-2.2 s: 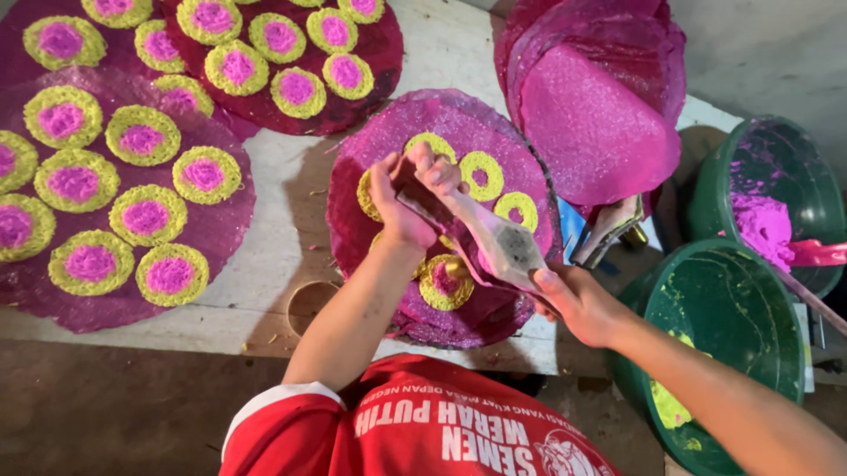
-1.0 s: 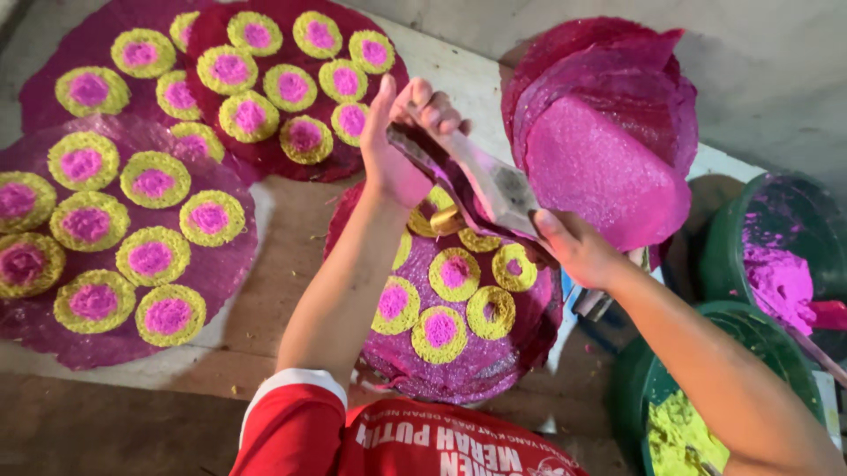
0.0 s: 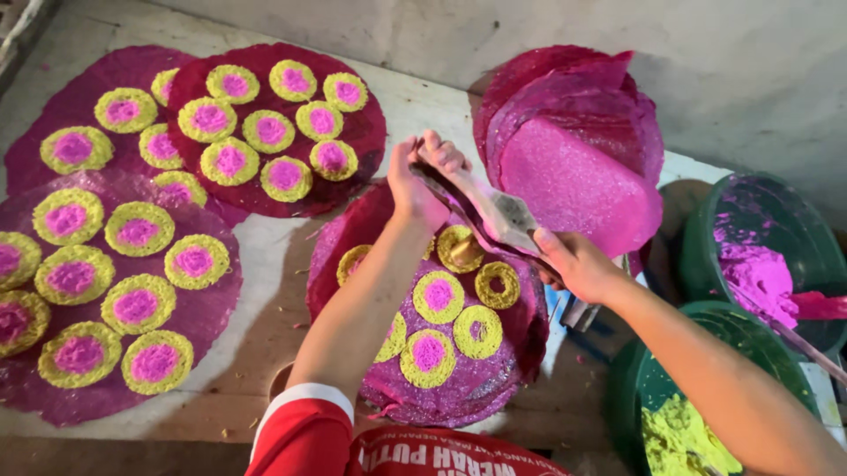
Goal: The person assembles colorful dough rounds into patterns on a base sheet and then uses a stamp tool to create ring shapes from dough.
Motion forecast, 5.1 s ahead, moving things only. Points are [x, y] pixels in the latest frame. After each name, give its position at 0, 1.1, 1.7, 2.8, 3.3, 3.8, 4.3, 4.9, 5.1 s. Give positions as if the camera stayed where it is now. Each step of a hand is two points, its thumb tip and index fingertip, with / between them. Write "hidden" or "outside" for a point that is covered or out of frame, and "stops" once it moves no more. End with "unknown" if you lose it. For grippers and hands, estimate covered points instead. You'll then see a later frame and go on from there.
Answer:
wooden press for pink dough: [492, 216] [541, 243] [534, 269] [554, 291] [589, 337] [577, 341] [574, 325] stops
pink sheet with eight dough rounds: [430, 301] [430, 301] [430, 301] [430, 301] [430, 301] [430, 301] [444, 266] [448, 256] [461, 257]
left hand: [409, 134]/[429, 146] [481, 169]/[496, 182] [480, 184]/[492, 201] [501, 252]/[509, 267] [435, 360]/[437, 312] [365, 313]/[345, 289] [360, 300]/[345, 272] [363, 270]/[368, 237] [371, 266]/[373, 224]
right hand: [542, 228]/[541, 267] [587, 271]/[586, 295] [579, 297]/[562, 317] [598, 341]/[573, 331] [583, 383]/[587, 385] [568, 377]/[596, 358] [536, 282]/[548, 266] [533, 257]/[540, 249] [544, 243]/[551, 239]

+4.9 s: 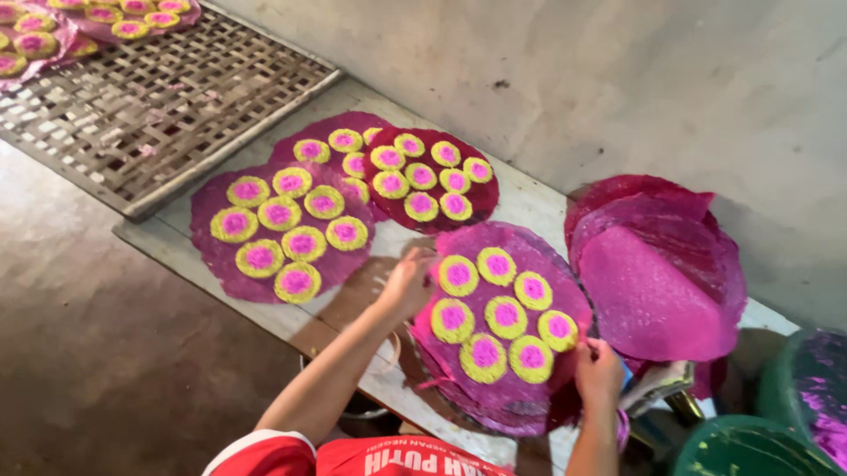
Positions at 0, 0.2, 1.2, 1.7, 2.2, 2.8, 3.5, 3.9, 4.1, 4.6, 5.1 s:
wooden press for yellow dough: [660, 385] [660, 385] [660, 385] [660, 385] [660, 385] [660, 385] [691, 374] [542, 397] outside outside [572, 411]
pink sheet with eight dough rounds: [500, 317] [510, 314] [332, 97] [332, 119] [351, 126] stops
thin white ring mold: [381, 349] [381, 349] [381, 349] [381, 349] [381, 349] [362, 311] [453, 331] [467, 317] stops
left hand: [430, 279]/[442, 254] [438, 266]/[449, 237] [261, 62]/[265, 38] [262, 84]/[260, 66] [357, 210]/[373, 192] [376, 321]/[382, 296] [444, 320]/[440, 299] [541, 415]/[552, 396] [534, 458]/[529, 461] [482, 433]/[492, 437] [514, 415]/[534, 425]
right hand: [580, 342]/[589, 339] [589, 320]/[597, 321] [387, 63]/[391, 65] [392, 99]/[398, 95] [435, 263]/[435, 261] [589, 396]/[611, 390] [637, 378]/[692, 398] [582, 472]/[593, 425] outside/[621, 459] outside [694, 436]/[707, 417]

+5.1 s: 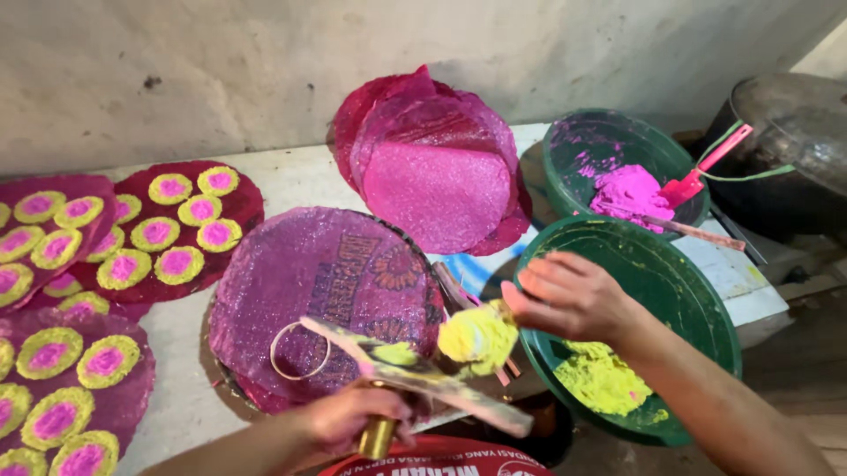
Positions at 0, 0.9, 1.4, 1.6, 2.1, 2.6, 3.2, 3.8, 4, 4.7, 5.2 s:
wooden press for yellow dough: [430, 364] [393, 376] [387, 360] [385, 342] [473, 296] [495, 268] [503, 272] [488, 299] [415, 297] [289, 361] [263, 346]
wooden spatula for yellow dough: [649, 357] [649, 357] [649, 357] [649, 357] [659, 343] [660, 359] [686, 344] [586, 247] [566, 276] [344, 346] [289, 320]
lump of yellow dough: [602, 378] [602, 378] [602, 378] [602, 378] [630, 353] [637, 347] [641, 341] [623, 368] stops
left hand: [392, 408]/[419, 394] [371, 431]/[377, 418] [362, 407]/[376, 388] [377, 388]/[380, 384] [508, 327]/[508, 314] [537, 286]/[522, 272] [545, 290]/[521, 264] [519, 317]/[515, 275] [459, 317]/[448, 276] [308, 358]/[298, 332] [269, 343]/[232, 299]
right hand: [515, 310]/[508, 293] [501, 388]/[449, 384] [478, 373]/[432, 359] [594, 335]/[568, 296] [686, 360]/[670, 355] [688, 384]/[638, 358] [687, 351]/[661, 355] [609, 270]/[579, 251] [580, 288]/[567, 281] [419, 342]/[391, 326] [400, 318]/[368, 299]

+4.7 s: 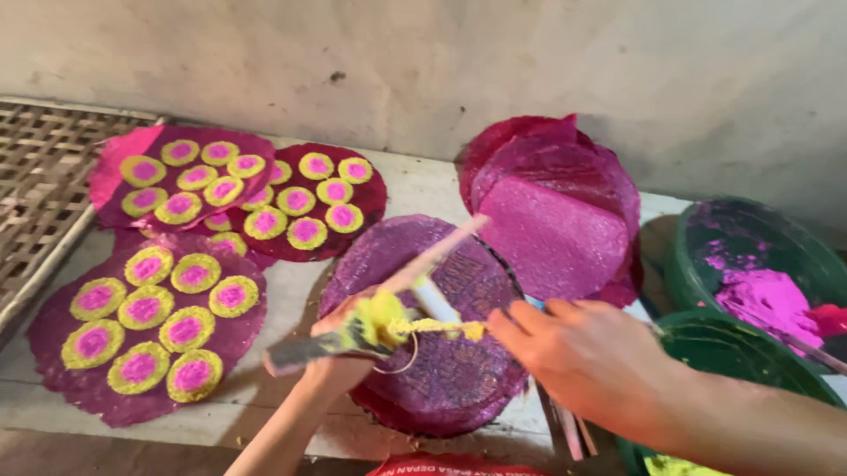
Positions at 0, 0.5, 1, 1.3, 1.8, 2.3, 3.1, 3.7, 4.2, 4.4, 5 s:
wooden press for yellow dough: [375, 324] [361, 301] [346, 284] [382, 292] [358, 286] [311, 271] [392, 246] [505, 314] [459, 359] [444, 406] [429, 304]
thin white ring mold: [392, 348] [392, 348] [392, 348] [392, 348] [392, 348] [392, 348] [392, 348] [392, 348] [392, 348] [392, 348] [367, 337]
wooden spatula for yellow dough: [470, 328] [436, 291] [435, 287] [419, 290] [412, 278] [430, 255] [447, 313] hidden hidden hidden hidden
left hand: [399, 327]/[397, 301] [377, 302]/[362, 254] [374, 294]/[360, 260] [403, 302]/[399, 269] [377, 293]/[350, 242] [353, 268]/[337, 245] [399, 248]/[386, 219] [474, 361]/[494, 342] [471, 397]/[475, 364] [461, 424]/[463, 388] [360, 346]/[370, 295]
right hand: [522, 350]/[500, 326] [515, 323]/[488, 295] [476, 312]/[462, 294] [454, 311]/[444, 293] [477, 304]/[458, 288] [472, 286]/[451, 256] [479, 339]/[480, 332] [659, 398]/[691, 357] [560, 381]/[559, 340] [479, 427]/[480, 402] [515, 320]/[461, 329]

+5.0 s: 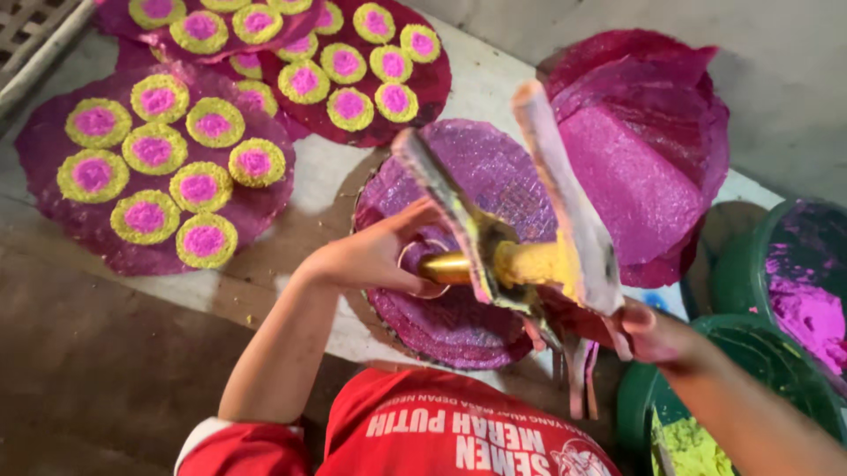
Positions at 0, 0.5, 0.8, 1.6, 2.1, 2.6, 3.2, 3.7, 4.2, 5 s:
wooden press for yellow dough: [523, 262] [580, 224] [521, 254] [477, 245] [464, 242] [445, 227] [567, 247] [665, 291] [618, 261] [431, 193]
thin white ring mold: [425, 268] [437, 233] [435, 261] [424, 267] [424, 267] [424, 267] [420, 263] [440, 263] [430, 203] [415, 217]
left hand: [444, 292]/[462, 235] [417, 257]/[421, 246] [421, 258]/[430, 228] [357, 182]/[385, 160] [348, 175]/[374, 168] [331, 143]/[360, 151] [421, 258]/[410, 188] [441, 298]/[437, 218] [438, 227]/[420, 157] [298, 116]/[334, 130]
right hand: [646, 322]/[541, 294] [664, 307]/[550, 265] [620, 302]/[531, 294] [550, 253]/[522, 286] [517, 255]/[505, 293] [495, 252]/[503, 281] [677, 275]/[576, 295] [771, 365]/[618, 321] [705, 320]/[587, 297] [476, 203]/[489, 248]

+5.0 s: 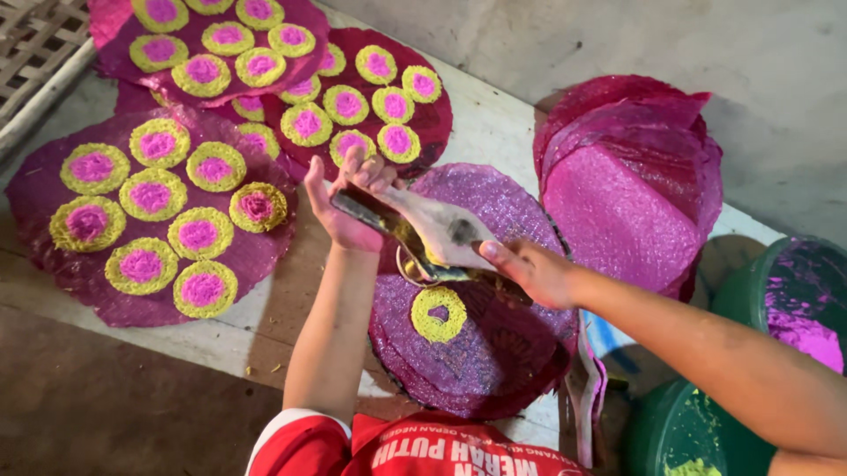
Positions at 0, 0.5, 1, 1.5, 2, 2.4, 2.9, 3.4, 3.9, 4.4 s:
wooden press for yellow dough: [443, 235] [447, 222] [473, 224] [610, 236] [629, 247] [527, 230] [477, 190] [481, 174] [560, 192] [757, 319]
thin white ring mold: [423, 259] [423, 259] [423, 259] [450, 253] [468, 204] [474, 214] [474, 214] [474, 214] [474, 214] [511, 211]
left hand: [313, 161]/[348, 175] [329, 147]/[360, 165] [372, 162]/[399, 163] [442, 287]/[458, 209] [463, 233]/[467, 159] [429, 117]/[487, 123] [368, 107]/[403, 134] [380, 85]/[407, 120] [466, 165]/[467, 140] [503, 236]/[490, 166]
right hand: [489, 245]/[500, 287] [490, 238]/[494, 257] [525, 237]/[537, 263] [687, 284]/[600, 287] [700, 299]/[610, 292] [576, 237]/[545, 276] [519, 201]/[532, 237] [521, 191]/[519, 199] [614, 217]/[587, 249] [801, 384]/[698, 369]

